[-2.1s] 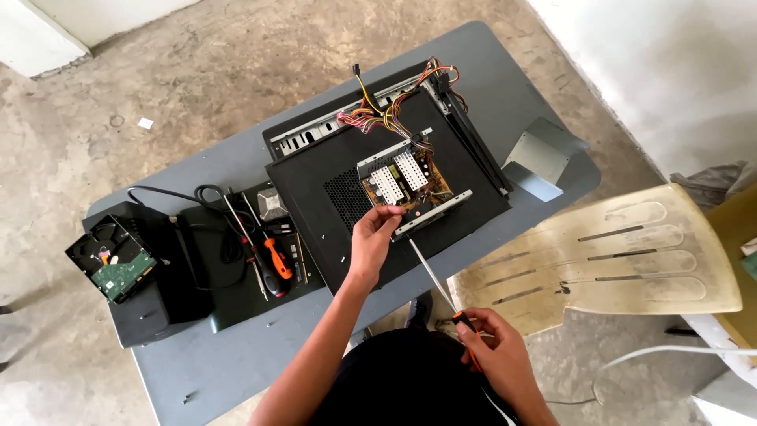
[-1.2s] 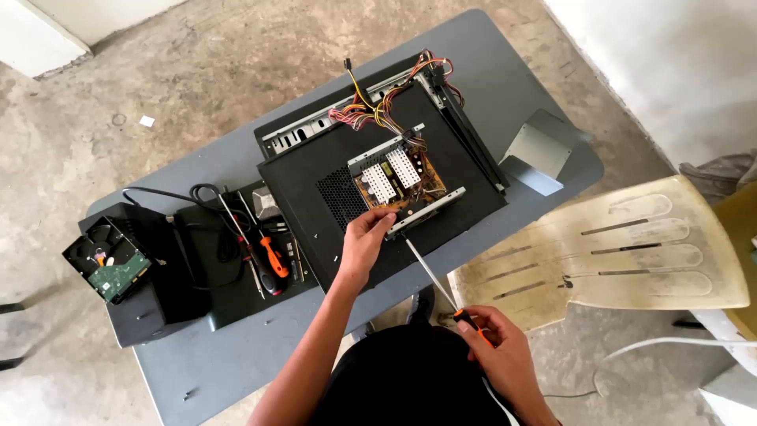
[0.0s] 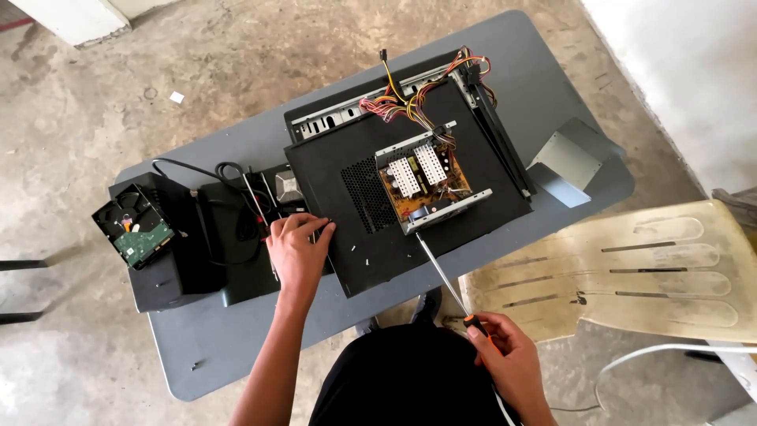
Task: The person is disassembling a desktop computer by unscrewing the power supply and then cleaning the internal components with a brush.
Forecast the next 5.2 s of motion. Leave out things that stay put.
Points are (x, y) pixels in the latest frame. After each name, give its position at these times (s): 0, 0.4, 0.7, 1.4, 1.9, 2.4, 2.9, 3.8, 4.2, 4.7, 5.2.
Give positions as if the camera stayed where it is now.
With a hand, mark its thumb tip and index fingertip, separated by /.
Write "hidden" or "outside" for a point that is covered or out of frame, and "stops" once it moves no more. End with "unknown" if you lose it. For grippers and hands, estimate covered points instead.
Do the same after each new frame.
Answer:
long screwdriver with orange and black handle: (464, 308) (462, 312) (459, 312) (460, 310) (449, 318) (450, 321) (451, 319) (458, 311) (476, 307) (473, 311) (471, 311)
small silver screw: (352, 248) (352, 248) (352, 248) (352, 248) (367, 242) (389, 250) (395, 252) (406, 244) hidden hidden hidden
left hand: (331, 227)/(324, 222) (334, 222)/(330, 219) (347, 219)/(347, 216) (359, 259)/(349, 245) (360, 240)/(362, 242) (381, 245)/(387, 246) (392, 245)/(397, 246) (409, 232)/(403, 250) (433, 243)/(402, 236) (424, 231)/(420, 204) (423, 231)/(419, 205)
right hand: (471, 330)/(469, 318) (467, 331)/(465, 320) (465, 329)/(464, 320) (468, 328)/(465, 319) (459, 340)/(458, 323) (460, 340)/(457, 325) (459, 337)/(457, 324) (462, 331)/(468, 314) (484, 328)/(482, 317) (479, 330)/(481, 321) (475, 329)/(478, 317)

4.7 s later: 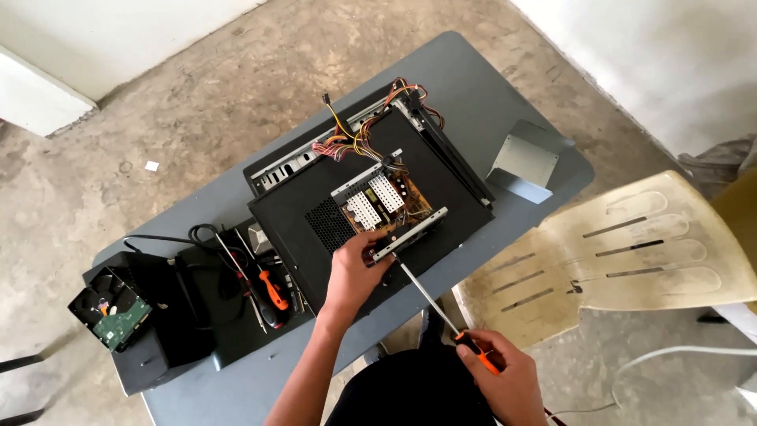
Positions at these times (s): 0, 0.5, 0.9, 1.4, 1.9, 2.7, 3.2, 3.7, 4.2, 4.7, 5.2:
long screwdriver with orange and black handle: (453, 329) (451, 330) (449, 330) (448, 327) (446, 328) (444, 327) (443, 330) (439, 331) (438, 333) (441, 327) (442, 325)
left hand: (392, 259)/(384, 233) (391, 258)/(383, 234) (391, 259)/(381, 233) (392, 259)/(382, 231) (393, 260)/(383, 235) (380, 239)/(390, 234) (379, 237)/(390, 233) (381, 244)/(389, 234) stops
right hand: (461, 347)/(464, 337) (457, 348)/(460, 334) (456, 349)/(458, 335) (454, 346)/(458, 335) (454, 338)/(446, 352) (448, 343)/(447, 349) (451, 348)/(448, 351) (444, 348)/(442, 355) (437, 357)/(449, 347) (448, 347)/(449, 344) (448, 343)/(443, 337)

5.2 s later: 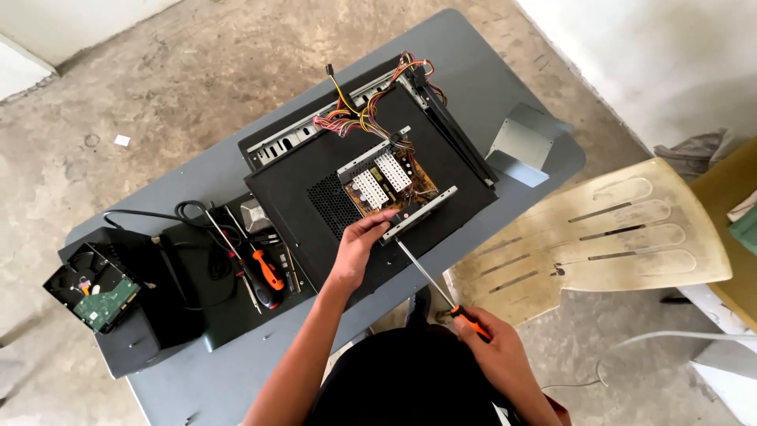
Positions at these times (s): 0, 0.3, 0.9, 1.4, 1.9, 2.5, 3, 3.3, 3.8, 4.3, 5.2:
small silver screw: hidden hidden hidden hidden hidden (343, 279) (338, 252) (380, 226) (402, 222) (411, 225) hidden
left hand: (387, 224)/(397, 212) (388, 221)/(397, 212) (388, 222)/(395, 214) (388, 221)/(395, 213) (362, 220)/(369, 218) (351, 280)/(338, 269) (330, 252)/(343, 256) (370, 223)/(380, 229) (395, 216)/(408, 217) (401, 217)/(410, 235) (402, 219)/(405, 201)
right hand: (458, 320)/(451, 315) (456, 322)/(454, 324) (458, 317)/(451, 338) (458, 310)/(450, 338) (461, 315)/(445, 330) (475, 324)/(466, 336) (461, 326)/(455, 319) (466, 317)/(458, 312) (472, 317)/(463, 314) (470, 317)/(455, 325) (467, 313)/(451, 323)

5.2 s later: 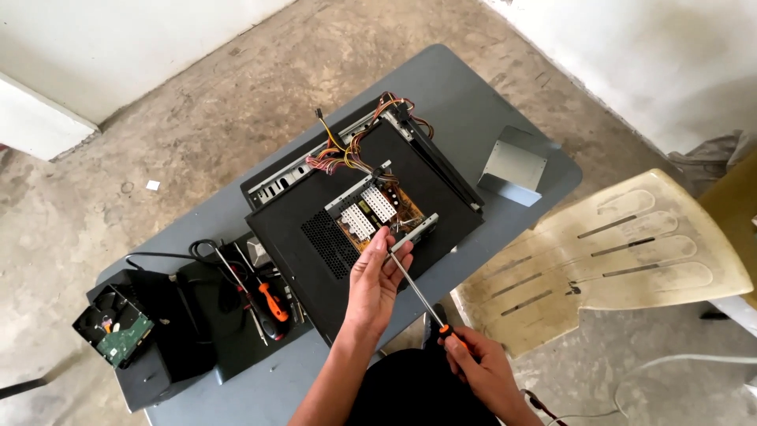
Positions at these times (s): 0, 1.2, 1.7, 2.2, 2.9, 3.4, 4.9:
long screwdriver with orange and black handle: (440, 322) hidden (463, 321) (473, 319) (470, 312) (471, 308) (469, 297)
left hand: (381, 247)/(386, 228) (392, 243)/(404, 240) (392, 252)/(401, 243) (407, 250)/(388, 239) (403, 251)/(392, 228) stops

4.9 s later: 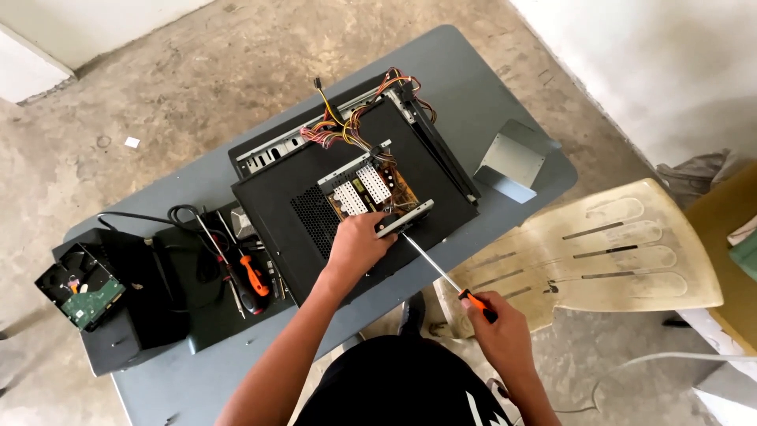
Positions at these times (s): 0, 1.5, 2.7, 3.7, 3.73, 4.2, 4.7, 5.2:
long screwdriver with orange and black handle: (459, 290) (445, 301) (453, 299) (469, 233) (469, 232) hidden hidden hidden
left hand: (395, 236)/(385, 213) (396, 236)/(387, 214) (393, 236)/(389, 221) (377, 257)/(368, 223) (377, 257)/(366, 222) (390, 243)/(372, 214) (383, 250)/(368, 225) (376, 251)/(368, 229)
right hand: (466, 302)/(465, 308) (453, 301)/(438, 319) (458, 298)/(449, 313) (468, 240)/(480, 222) (469, 239)/(482, 222) (435, 230)/(451, 192) (424, 224)/(432, 204) (420, 226)/(434, 213)

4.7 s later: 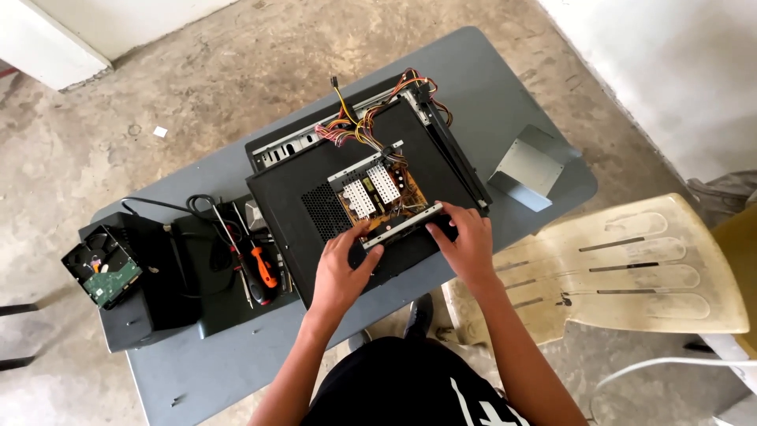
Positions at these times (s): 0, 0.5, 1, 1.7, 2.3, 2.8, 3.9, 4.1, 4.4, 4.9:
blue-handled brush: hidden hidden hidden (433, 276) (386, 290) (424, 271) (462, 253) (388, 304) (398, 288) (366, 267)
left hand: (382, 249)/(369, 223) (376, 250)/(370, 227) (377, 251)/(369, 227) (374, 200)/(357, 173) (398, 184)/(373, 151) (395, 188)/(373, 154) (369, 276)/(367, 271) (352, 276)/(349, 271) (273, 259)/(273, 274) (270, 275)/(265, 289)
right hand: (427, 226)/(438, 207) (424, 227)/(439, 215) (427, 264)/(438, 259) (423, 285)/(427, 296) (401, 304)/(396, 293) (422, 298)/(425, 280) (461, 285)/(467, 257) (409, 321)/(406, 297) (411, 320)/(407, 310) (377, 306)/(368, 288)

